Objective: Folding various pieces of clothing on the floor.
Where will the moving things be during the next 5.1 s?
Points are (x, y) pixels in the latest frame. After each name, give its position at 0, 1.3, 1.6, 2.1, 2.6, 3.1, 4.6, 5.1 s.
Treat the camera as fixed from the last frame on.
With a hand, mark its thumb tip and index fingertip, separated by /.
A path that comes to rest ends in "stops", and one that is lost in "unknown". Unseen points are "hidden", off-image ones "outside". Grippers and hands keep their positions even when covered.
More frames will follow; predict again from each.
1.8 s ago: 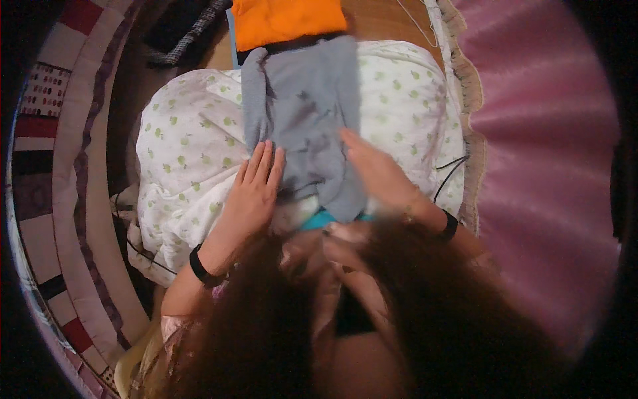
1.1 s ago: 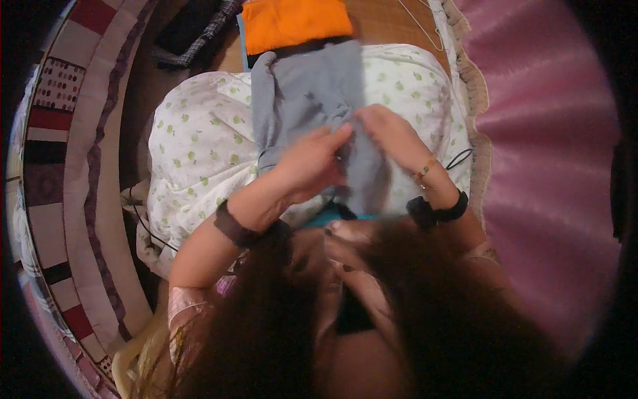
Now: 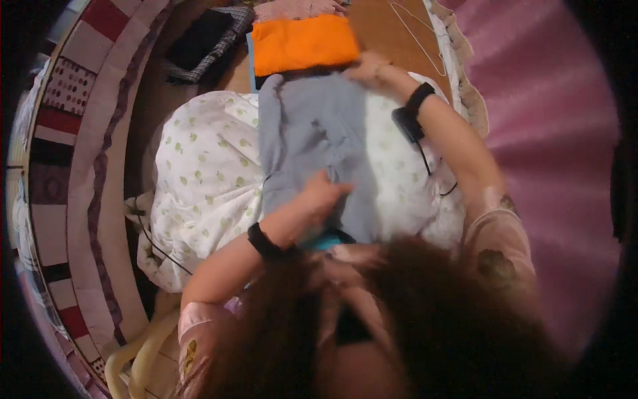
gray top with dark bows: (315, 150) (315, 145) (316, 145) (314, 149) (320, 147) (316, 143) (311, 125) (311, 124)
left hand: (351, 183)/(342, 179) (316, 206)/(329, 190) (299, 222)/(316, 200) (264, 189)/(290, 170) (269, 180)/(271, 169) (277, 170)/(268, 155) (282, 114)/(271, 101) (274, 116)/(277, 109)
right hand: (348, 76)/(357, 73) (346, 151)/(335, 121) (353, 204)/(340, 169) (367, 197)/(330, 185) (379, 168)/(373, 157) (363, 148)/(373, 137) (340, 101)/(343, 88) (340, 108)/(331, 103)

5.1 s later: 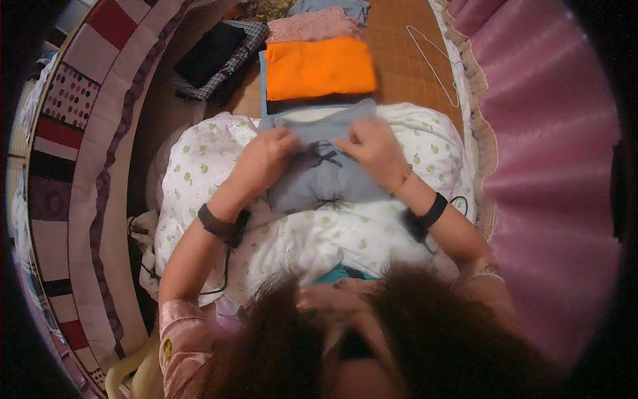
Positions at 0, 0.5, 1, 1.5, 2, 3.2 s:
left hand: (286, 151)/(290, 144) (286, 166)/(309, 149) (275, 161)/(277, 155) (273, 153)/(273, 137) (280, 167)/(285, 146) (280, 148)/(281, 132)
right hand: (355, 146)/(346, 140) (368, 157)/(349, 146) (371, 143)/(366, 133) (370, 143)/(367, 136) (366, 147)/(361, 134) (364, 141)/(362, 117)

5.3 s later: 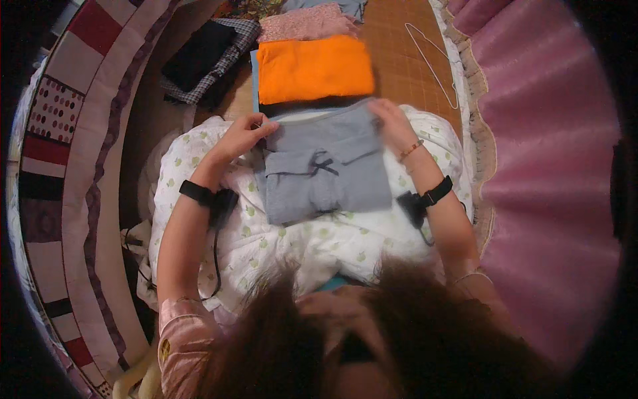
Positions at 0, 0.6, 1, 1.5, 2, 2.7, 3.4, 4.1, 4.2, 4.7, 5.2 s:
gray top with dark bows: (324, 166) (325, 165) (324, 165) (325, 165) (325, 165) (320, 163) (321, 162) (320, 161) (320, 161) (327, 155) (358, 176)
left hand: (278, 122)/(269, 131) (279, 119)/(269, 132) (280, 125)/(269, 137) (280, 125)/(269, 137) (271, 120)/(265, 124) (283, 154)/(266, 154) (270, 125)/(262, 132) (265, 134)/(254, 144) (275, 139)/(264, 148) (291, 160)/(294, 144) (313, 189)/(305, 175)

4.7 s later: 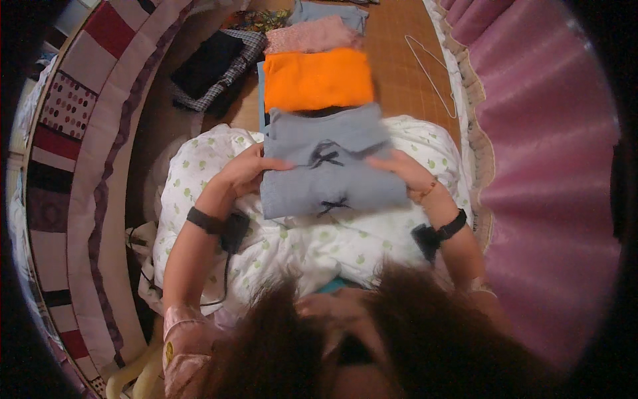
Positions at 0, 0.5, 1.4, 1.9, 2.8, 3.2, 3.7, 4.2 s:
gray top with dark bows: (329, 163) (361, 184) (312, 89) (288, 78) (306, 51) (314, 69) (321, 72) (321, 72)
left hand: (294, 165)/(297, 151) (316, 195)/(308, 182) (283, 107)/(295, 99) (274, 101)/(278, 82) (287, 86)/(286, 66) (277, 94)/(266, 79) (325, 88)/(337, 58) (326, 93)/(337, 69)
right hand: (369, 159)/(363, 150) (398, 175)/(393, 166) (376, 68)/(360, 75) (364, 69)/(351, 73) (363, 68)/(359, 58) (395, 93)/(400, 80) (418, 40)/(416, 32) (369, 12)/(367, 6)

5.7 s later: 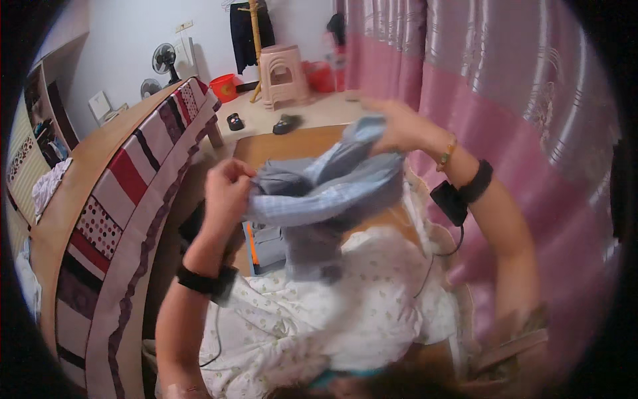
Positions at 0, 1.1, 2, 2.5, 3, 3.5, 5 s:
gray shirt with blue plaid collar: (319, 199) (331, 309) (315, 279) (308, 268) (301, 265) (323, 279) (313, 298)
left hand: (245, 178)/(250, 173) (270, 339)/(293, 326) (265, 293)/(263, 289) (230, 257)/(229, 260) (214, 258)/(214, 266) (246, 311)/(246, 317) (240, 307)/(237, 306)
right hand: (372, 136)/(355, 98) (403, 315)/(384, 293) (365, 255)/(358, 240) (361, 254)/(366, 249) (374, 225)/(372, 231) (368, 236)/(369, 240) (360, 277)/(379, 265)

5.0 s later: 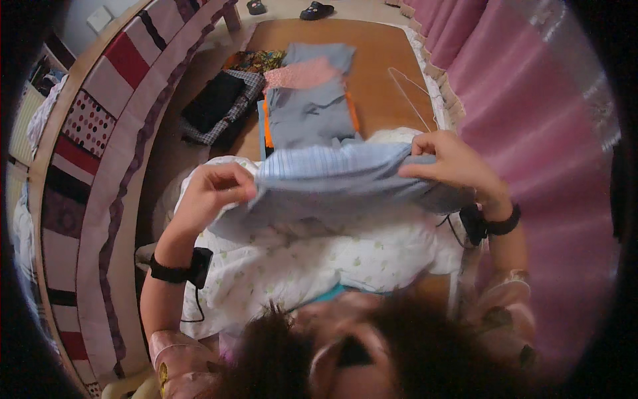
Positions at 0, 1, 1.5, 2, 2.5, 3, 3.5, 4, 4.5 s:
gray shirt with blue plaid collar: (337, 190) (313, 65) (313, 49) (328, 185) (334, 219) (333, 233) (340, 203) (344, 242) (339, 241)
left hand: (252, 192)/(248, 191) (203, 32)/(197, 22) (102, 19)/outside (274, 108)/(281, 88) (272, 233)/(293, 242) (307, 207)/(300, 190) (280, 191)/(283, 177) (308, 248)/(304, 222) (299, 243)/(304, 230)
right hand: (404, 173)/(424, 165) (422, 11)/(423, 10) outside (369, 81)/(355, 75) (400, 230)/(385, 222) (347, 191)/(349, 165) (383, 183)/(381, 170) (379, 241)/(376, 207) (384, 246)/(376, 222)

